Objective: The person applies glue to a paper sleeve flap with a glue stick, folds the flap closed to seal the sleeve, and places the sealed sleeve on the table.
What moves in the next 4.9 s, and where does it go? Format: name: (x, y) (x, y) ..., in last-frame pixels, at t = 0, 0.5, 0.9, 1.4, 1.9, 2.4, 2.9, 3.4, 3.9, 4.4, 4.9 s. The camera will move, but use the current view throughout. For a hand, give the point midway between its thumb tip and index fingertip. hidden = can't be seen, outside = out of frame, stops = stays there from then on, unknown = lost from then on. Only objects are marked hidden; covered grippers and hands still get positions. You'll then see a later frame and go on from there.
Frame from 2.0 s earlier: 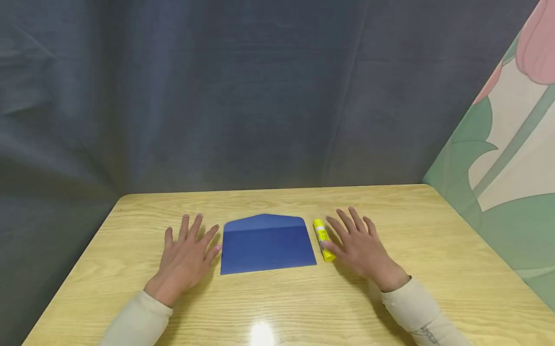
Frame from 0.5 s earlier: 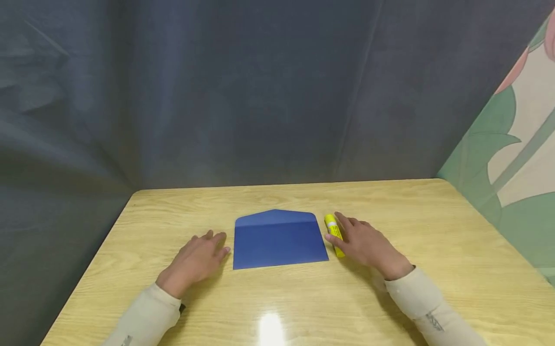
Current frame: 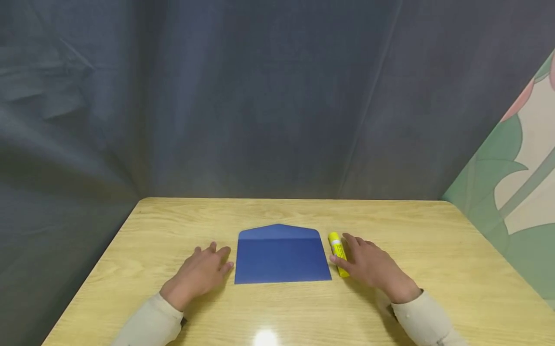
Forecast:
yellow glue stick: (338, 254) (338, 254) (338, 254) (341, 250) (339, 249) (340, 248) (341, 246) (342, 245) (336, 245) (325, 252) (310, 263)
right hand: (344, 246) (347, 249) (349, 259) (354, 265) (354, 261) (355, 258) (357, 252) (359, 248) (352, 247) (339, 253) (325, 263)

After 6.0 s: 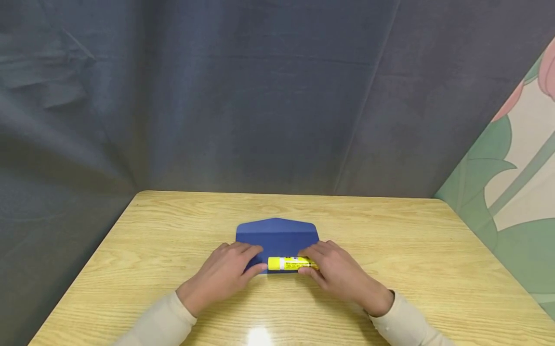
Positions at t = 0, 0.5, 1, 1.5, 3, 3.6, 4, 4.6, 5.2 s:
left hand: (270, 258) (277, 269) stops

